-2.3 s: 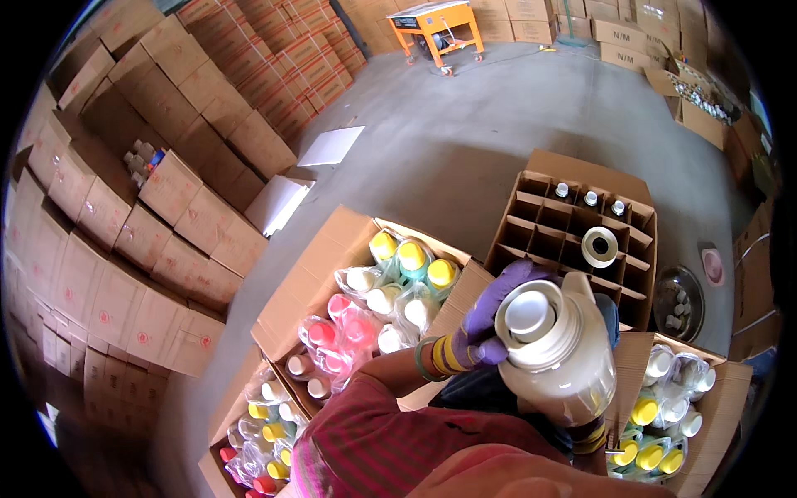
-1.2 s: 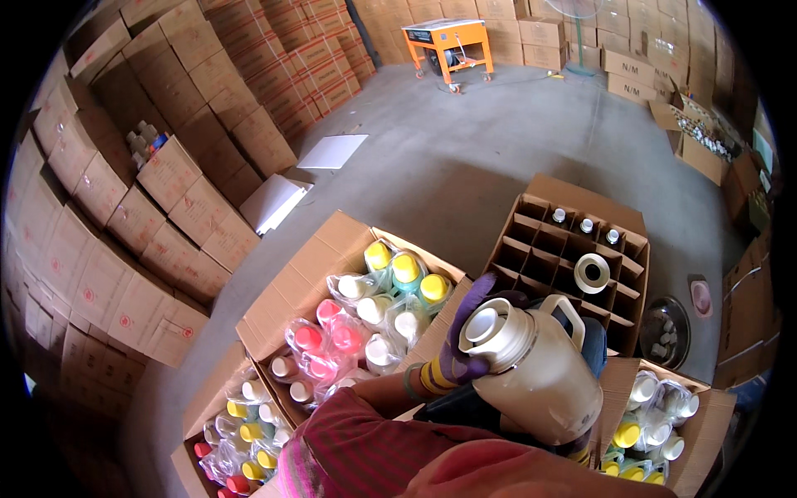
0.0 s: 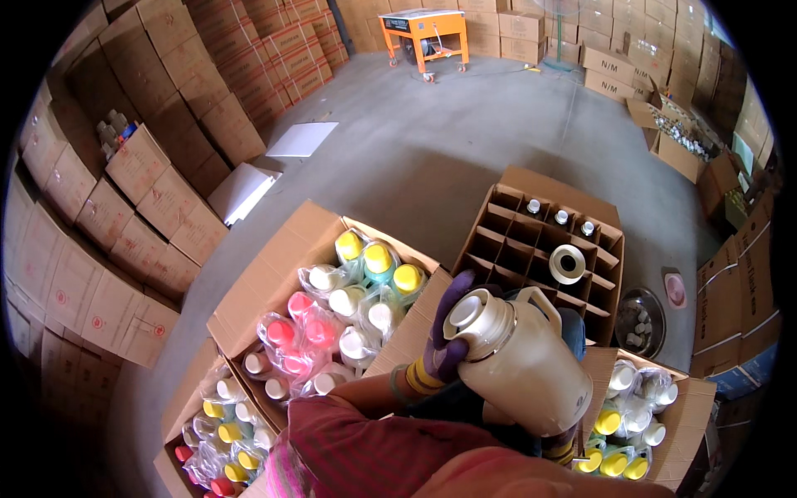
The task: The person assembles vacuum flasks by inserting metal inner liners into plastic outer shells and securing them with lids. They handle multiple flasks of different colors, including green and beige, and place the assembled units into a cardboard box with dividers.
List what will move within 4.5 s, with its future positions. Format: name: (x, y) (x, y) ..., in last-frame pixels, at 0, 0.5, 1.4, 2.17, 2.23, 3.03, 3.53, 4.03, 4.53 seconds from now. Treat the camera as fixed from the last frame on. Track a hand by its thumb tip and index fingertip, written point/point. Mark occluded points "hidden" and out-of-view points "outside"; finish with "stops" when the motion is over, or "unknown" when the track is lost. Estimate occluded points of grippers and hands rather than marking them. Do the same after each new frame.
beige vacuum flask with handle: (521, 361) (547, 359) (578, 332) (571, 363) (572, 360) (566, 361) (614, 378) (621, 378) (594, 373)
beige cup lid: (496, 413) (496, 413) (496, 413) (496, 413) (496, 413) (496, 413) (496, 413) (531, 319) (521, 367)
left hand: (458, 345)/(470, 275) (453, 368)/(514, 288) (557, 379)/(540, 233) (534, 393)/(588, 261) (534, 392)/(588, 266) (529, 366)/(582, 272) (572, 327)/(564, 262) (517, 321)/(512, 280) (517, 398)/(524, 341)

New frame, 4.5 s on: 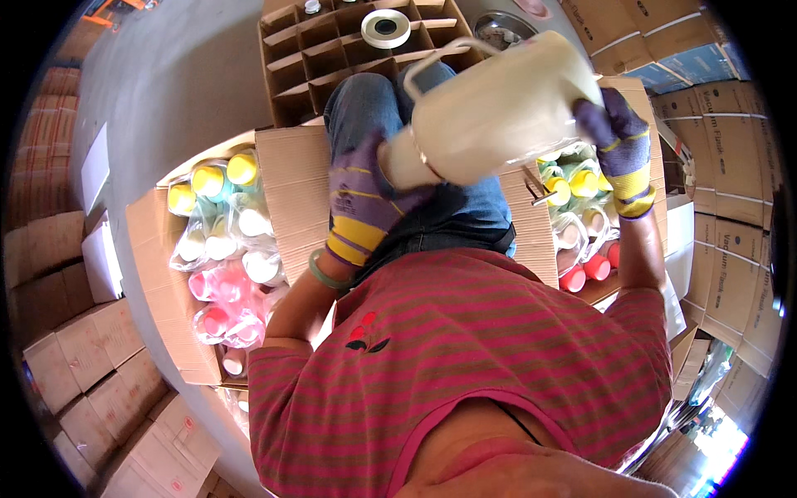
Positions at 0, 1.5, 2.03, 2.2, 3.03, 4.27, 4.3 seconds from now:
beige vacuum flask with handle: (496, 112) (426, 156) (421, 171) (421, 157) (420, 172) (399, 196) (398, 199)
round beige base cap with black center: (385, 29) outside (377, 44) (381, 44) (415, 53) stops
left hand: (429, 192)/(385, 131) (404, 28)/outside (328, 52)/(354, 26) (342, 50)/(376, 31) (373, 93)/(391, 65) (366, 71)/(359, 29) (364, 71)/(358, 29)
right hand: (574, 111)/(577, 99) outside (479, 123)/(408, 67) (471, 105)/(412, 55) (451, 80)/(420, 63) (444, 64)/(414, 63) (447, 76)/(413, 73)

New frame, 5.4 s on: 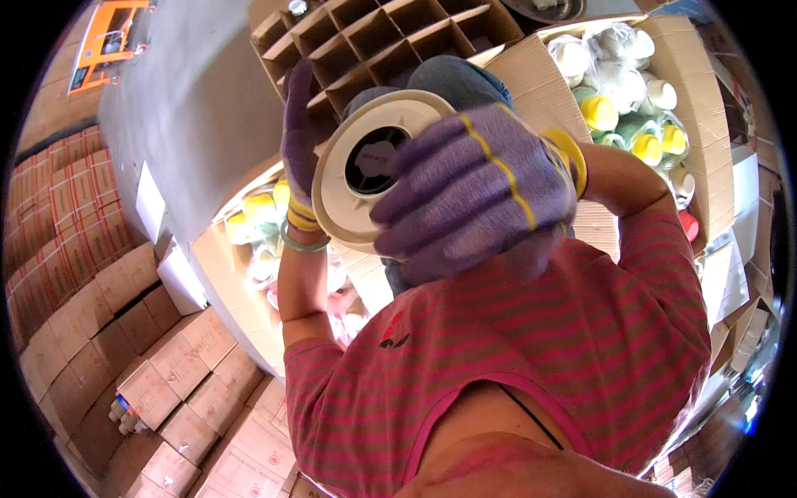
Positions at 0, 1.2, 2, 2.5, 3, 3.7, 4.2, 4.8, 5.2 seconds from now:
beige vacuum flask with handle: (396, 205) (440, 191) (492, 237) (505, 223) (521, 218) (518, 221) (516, 238) (504, 215) (510, 232)
round beige base cap with black center: (379, 163) (397, 144) (502, 238) (513, 225) (526, 225) (530, 214) (522, 250) (517, 201) (517, 240)
metal T-shaped wrench: hidden (603, 178) (546, 350) (546, 282) (539, 249) (524, 189) (501, 240) (496, 178) (509, 155)
left hand: (359, 117)/(314, 62) (338, 190)/(349, 155) (475, 311)/(478, 273) (500, 298)/(487, 262) (514, 298)/(489, 272) (519, 283)/(490, 258) (490, 332)/(474, 292) (505, 271)/(470, 236) (493, 314)/(468, 279)
right hand: (445, 152)/(397, 137) (599, 179)/(599, 138) (580, 235)/(533, 214) (559, 235)/(555, 189) (577, 236)/(567, 203) (520, 174)/(535, 164) (566, 239)/(545, 219) (493, 177)/(516, 155) (571, 237)/(557, 211)

